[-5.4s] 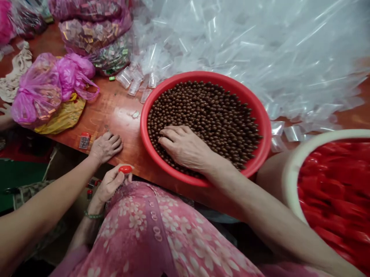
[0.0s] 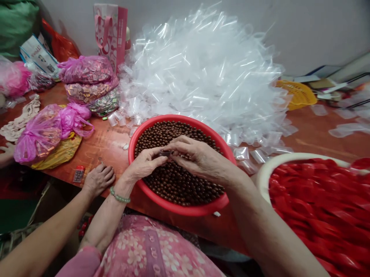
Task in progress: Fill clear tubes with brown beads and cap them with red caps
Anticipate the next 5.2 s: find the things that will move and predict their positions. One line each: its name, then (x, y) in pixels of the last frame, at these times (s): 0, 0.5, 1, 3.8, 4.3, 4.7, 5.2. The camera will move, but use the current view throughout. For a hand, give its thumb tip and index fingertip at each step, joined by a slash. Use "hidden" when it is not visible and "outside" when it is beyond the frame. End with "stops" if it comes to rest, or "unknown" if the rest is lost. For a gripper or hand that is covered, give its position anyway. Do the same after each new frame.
clear plastic tube: hidden hidden (162, 156) (160, 154) (159, 154) (160, 158) (162, 168)
right hand: (174, 154)/(165, 154) (167, 157)/(165, 155) (165, 161)/(162, 156) (298, 233)/(277, 226) unknown

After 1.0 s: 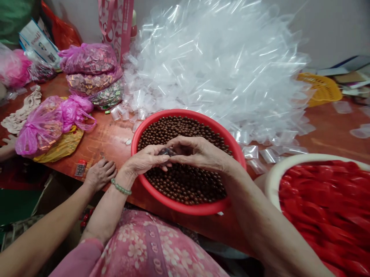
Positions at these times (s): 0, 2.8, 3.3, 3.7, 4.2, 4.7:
clear plastic tube: (165, 152) (163, 150) (162, 150) (163, 154) (166, 165) (163, 162)
red plastic cap: hidden hidden hidden hidden (191, 172) (181, 168)
right hand: (170, 158)/(167, 152) (305, 235)/(282, 227) unknown

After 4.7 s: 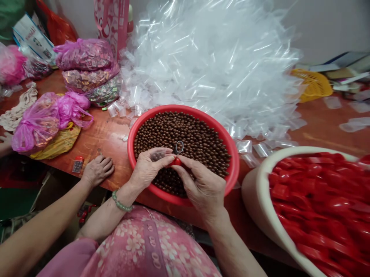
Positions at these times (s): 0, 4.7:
left hand: (177, 158)/(173, 152) (141, 173)/(143, 161)
right hand: (177, 166)/(174, 154) (175, 159)/(171, 146)

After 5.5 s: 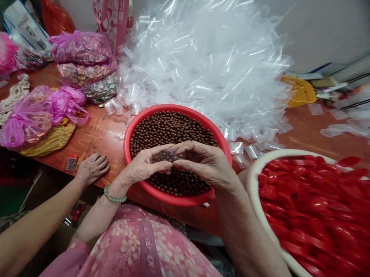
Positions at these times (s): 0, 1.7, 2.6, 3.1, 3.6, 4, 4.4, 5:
clear plastic tube: (168, 156) (143, 147) (159, 154) (152, 153) (147, 148) (144, 149) (146, 150) (152, 153)
red plastic cap: hidden hidden hidden (165, 150) (161, 149) (172, 153) (167, 150) (173, 155)
left hand: (174, 166)/(181, 152) (101, 166)/(112, 162) (165, 160)/(160, 157) (168, 155)/(165, 149) (163, 151)/(158, 133) (162, 146)/(161, 149) (165, 148)/(162, 153) (170, 155)/(166, 153)
right hand: (175, 162)/(176, 157) (306, 152)/(309, 152) unknown

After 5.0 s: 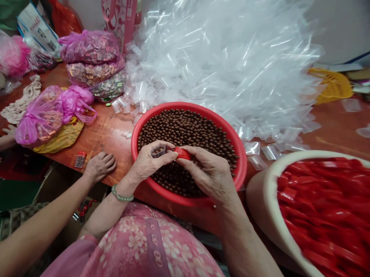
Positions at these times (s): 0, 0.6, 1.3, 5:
clear plastic tube: (160, 152) (162, 153) (165, 157) hidden
red plastic cap: (182, 154) (182, 150) (170, 150) hidden
left hand: (180, 154)/(175, 151) (180, 156)/(175, 157) (191, 170)/(177, 163) unknown
right hand: (179, 157)/(176, 151) (180, 153)/(182, 147) (172, 153)/(168, 150) outside/(9, 206)

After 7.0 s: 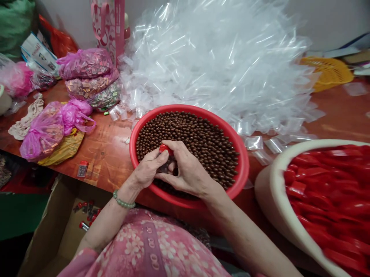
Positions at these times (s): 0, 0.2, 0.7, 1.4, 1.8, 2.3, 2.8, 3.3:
clear plastic tube: (165, 162) (167, 160) (166, 160) (166, 167) (166, 168) (130, 175) hidden hidden
red plastic cap: (165, 148) (169, 152) (168, 153) (165, 152) (168, 158) (133, 167) hidden hidden
left hand: (172, 152)/(172, 162) (177, 159)/(176, 162) (179, 158)/(177, 162) (170, 152)/(174, 167) (166, 146)/(172, 164) (124, 161)/(141, 168) (89, 169)/(91, 166) (128, 116)/(123, 111)
right hand: (159, 167)/(161, 145) (171, 153)/(167, 149) (171, 151)/(168, 151) (158, 168)/(162, 150) (158, 171)/(161, 152) (162, 173)/(165, 145) (176, 144)/(174, 138) (171, 148)/(166, 146)

